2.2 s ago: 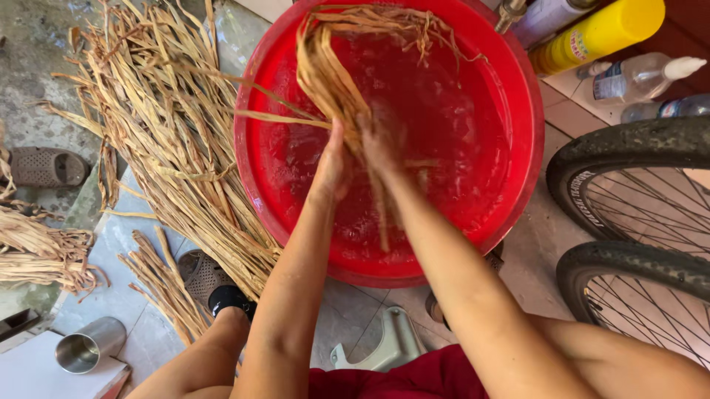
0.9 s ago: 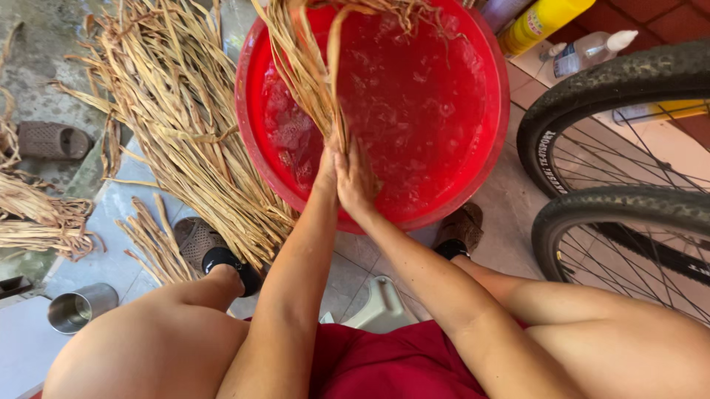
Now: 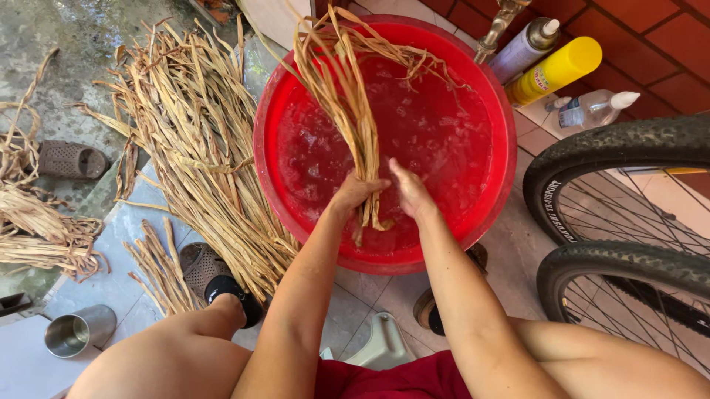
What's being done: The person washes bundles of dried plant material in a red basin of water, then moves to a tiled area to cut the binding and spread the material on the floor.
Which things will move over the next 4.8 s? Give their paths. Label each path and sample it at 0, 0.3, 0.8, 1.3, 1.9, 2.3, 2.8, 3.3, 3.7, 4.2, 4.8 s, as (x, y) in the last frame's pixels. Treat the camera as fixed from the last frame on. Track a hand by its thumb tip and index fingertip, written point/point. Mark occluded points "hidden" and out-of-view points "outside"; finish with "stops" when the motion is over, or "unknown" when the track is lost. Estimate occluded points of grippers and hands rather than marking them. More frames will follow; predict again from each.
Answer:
thick handful of dried plant stalks: (353, 111) (374, 125) (382, 184) (280, 54) outside (229, 171) hidden hidden hidden hidden hidden
slim handful of dried plant stalks: (166, 279) (166, 279) (166, 279) (166, 279) (166, 279) (166, 279) (166, 279) (166, 279) (211, 323) (106, 281) (211, 60)
left hand: (392, 182)/(382, 170) (385, 230)/(383, 214) (341, 213)/(346, 206) (181, 106)/(171, 106) (140, 136)/(141, 136) (266, 209)/(265, 219) (159, 160)/(116, 153) (158, 324)/(128, 336) (239, 329)/(181, 338) (106, 288)/(107, 289) (272, 152)/(274, 108)
right hand: (388, 155)/(388, 157) (367, 177)/(388, 157) (380, 155)/(372, 167) (391, 147)/(387, 143) (375, 165)/(368, 159) (367, 168)/(361, 163) (361, 175)/(355, 168) (336, 197)/(331, 192) (335, 200)/(330, 195) (325, 203)/(318, 197) (326, 201)/(369, 112)

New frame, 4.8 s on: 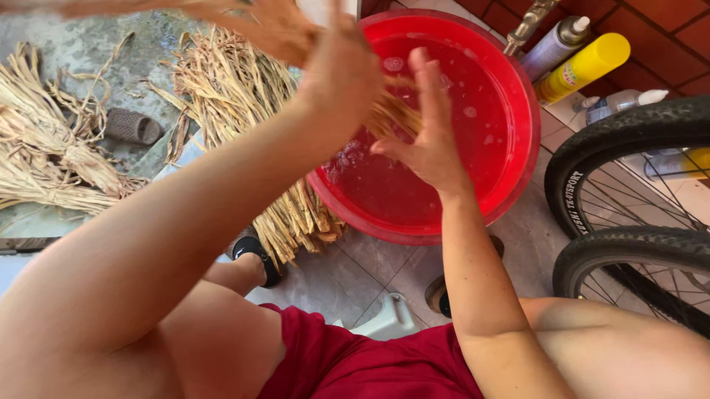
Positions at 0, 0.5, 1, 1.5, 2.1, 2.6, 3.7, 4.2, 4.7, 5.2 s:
slim handful of dried plant stalks: (283, 33) (417, 60) (401, 98) (414, 85) (414, 93) (455, 130) (423, 111) (426, 137) (410, 85) (441, 115)
left hand: (333, 107)/(339, 69) (406, 122)/(393, 119) (416, 149)/(394, 151) (419, 109)/(416, 100) (430, 159)/(425, 158) (424, 203)/(422, 199) (396, 181)/(391, 173) (372, 147)/(380, 125) (383, 163)/(379, 130) (417, 195)/(422, 177)
right hand: (374, 154)/(424, 70) (410, 106)/(418, 87) (395, 149)/(396, 154) (403, 130)/(403, 131) (391, 168)/(390, 155) (433, 149)/(431, 153) (390, 130)/(405, 130) (494, 116)/(477, 115) (423, 120)/(450, 144) (433, 120)/(432, 123)

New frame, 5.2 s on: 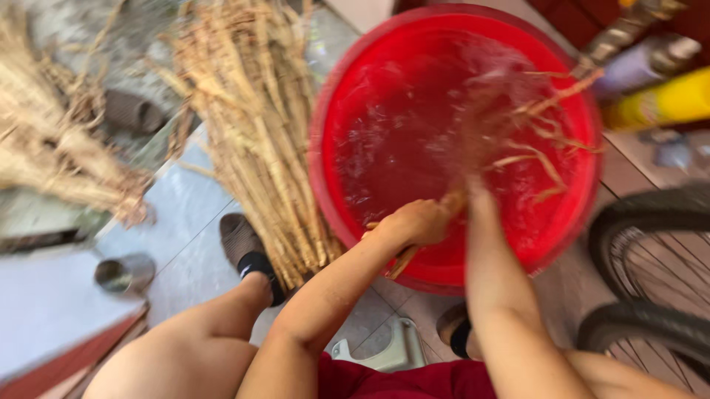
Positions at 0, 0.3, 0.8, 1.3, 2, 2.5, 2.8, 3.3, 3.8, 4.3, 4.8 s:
slim handful of dried plant stalks: (477, 139) (469, 166) (447, 112) (448, 122) (437, 107) (432, 122) (454, 132) (433, 156) (436, 108) (455, 141) (448, 139)
left hand: (437, 225)/(445, 201) (427, 185)/(446, 155) (425, 178)/(413, 141) (421, 155)/(434, 166) (429, 149)/(444, 161) (435, 184)/(434, 192) (429, 218)/(426, 206) (393, 180)/(395, 156) (409, 170)/(407, 150) (439, 225)/(437, 206) (376, 182)/(388, 151)
right hand: (465, 136)/(461, 134) (522, 134)/(502, 118) (428, 132)/(419, 129) (403, 158)/(423, 148) (437, 157)/(428, 150) (447, 167)/(423, 178) (440, 148)/(437, 147) (522, 147)/(503, 144) (435, 145)/(435, 142) (437, 161)/(435, 164) (546, 124)/(529, 121)

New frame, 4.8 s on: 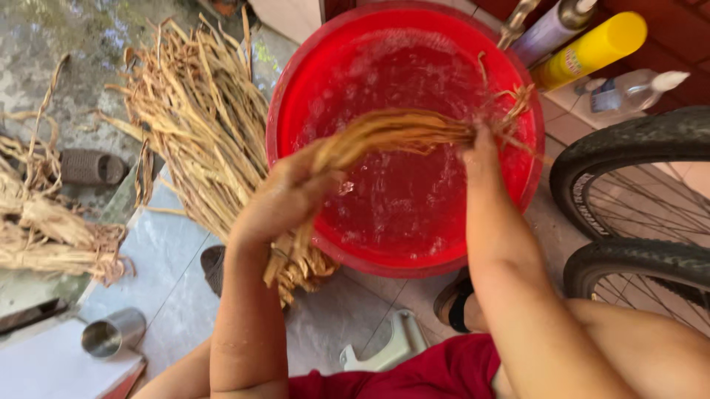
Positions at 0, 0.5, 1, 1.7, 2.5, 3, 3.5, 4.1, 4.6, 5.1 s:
slim handful of dried plant stalks: (399, 127) (380, 91) (442, 149) (374, 109) (438, 124) (290, 70) hidden hidden hidden hidden
large bundle of dried plant stalks: (211, 144) (211, 144) (211, 144) (211, 144) (211, 144) (211, 144) (211, 144) (211, 144) (226, 172) (223, 185)
left hand: (334, 180)/(341, 149) (379, 186)/(376, 169) (406, 213)/(416, 178) (374, 185)/(364, 166) (440, 188)/(427, 165) (291, 71)/(285, 53) unknown
right hand: (488, 96)/(473, 96) (360, 129)/(365, 119) (453, 100)/(442, 92) (387, 164)/(384, 166) (439, 135)/(421, 131) (412, 146)/(399, 140) (379, 153)/(370, 147) (269, 236)/(277, 202) (253, 218)/(297, 177) (264, 263)/(275, 215)

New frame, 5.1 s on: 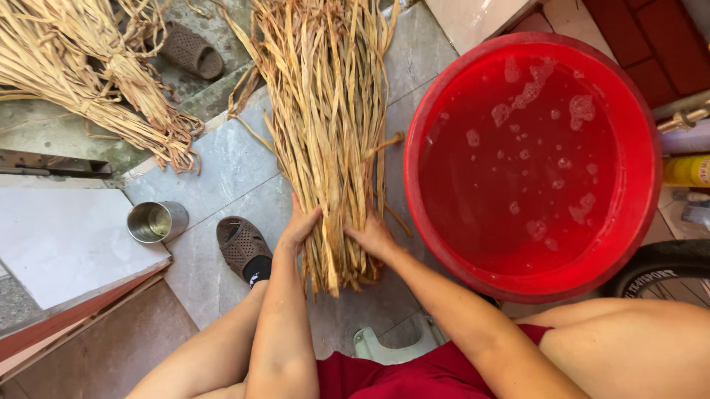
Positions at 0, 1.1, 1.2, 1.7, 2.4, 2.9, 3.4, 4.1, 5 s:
large bundle of dried plant stalks: (330, 133) (325, 131) (326, 131) (325, 137) (315, 125) (258, 44) outside outside (287, 108)
single long dried stalk: hidden hidden hidden hidden hidden hidden outside outside (334, 34)
left hand: (331, 196)/(296, 175) (328, 140)/(323, 135) (325, 142)/(321, 140) (328, 141)/(324, 139) (310, 140)/(316, 135) (266, 99)/(255, 83) (169, 22)/(199, 22) (103, 27)/(171, 43) (285, 109)/(288, 115)
right hand: (337, 222)/(360, 182) (351, 120)/(334, 131) (354, 122)/(336, 134) (327, 144)/(330, 146) (311, 140)/(319, 119) (281, 82)/(321, 17) outside outside (316, 63)/(341, 59)

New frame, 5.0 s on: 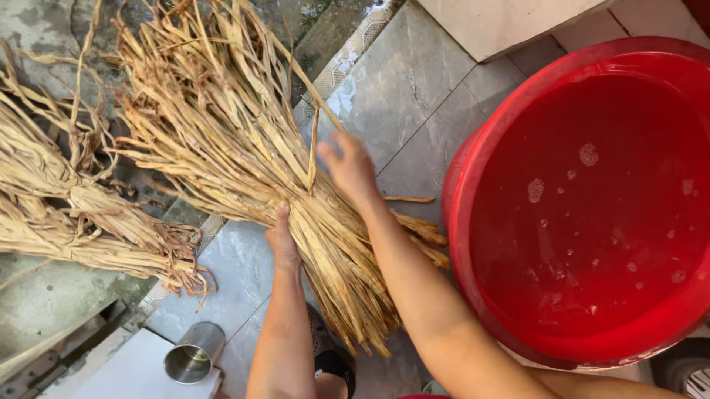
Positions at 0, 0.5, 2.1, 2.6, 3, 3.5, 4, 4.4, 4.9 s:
large bundle of dried plant stalks: (283, 188) (290, 182) (275, 182) (275, 180) (281, 176) (284, 188) (298, 171) (297, 168) (284, 175)
metal scissors: hidden hidden hidden hidden hidden (326, 134) (335, 145) (336, 140) (324, 146)
single long dried stalk: (311, 89) (339, 52) hidden hidden hidden hidden hidden hidden hidden
left hand: (282, 195)/(284, 187) (288, 185)/(292, 183) (279, 185)/(293, 172) (278, 189)/(289, 176) (282, 180)/(289, 181) (245, 196)/(292, 177) (309, 176)/(319, 165) (309, 171)/(321, 157) (300, 178)/(314, 157)
right hand: (302, 140)/(327, 115) (365, 82)/(351, 51) unknown

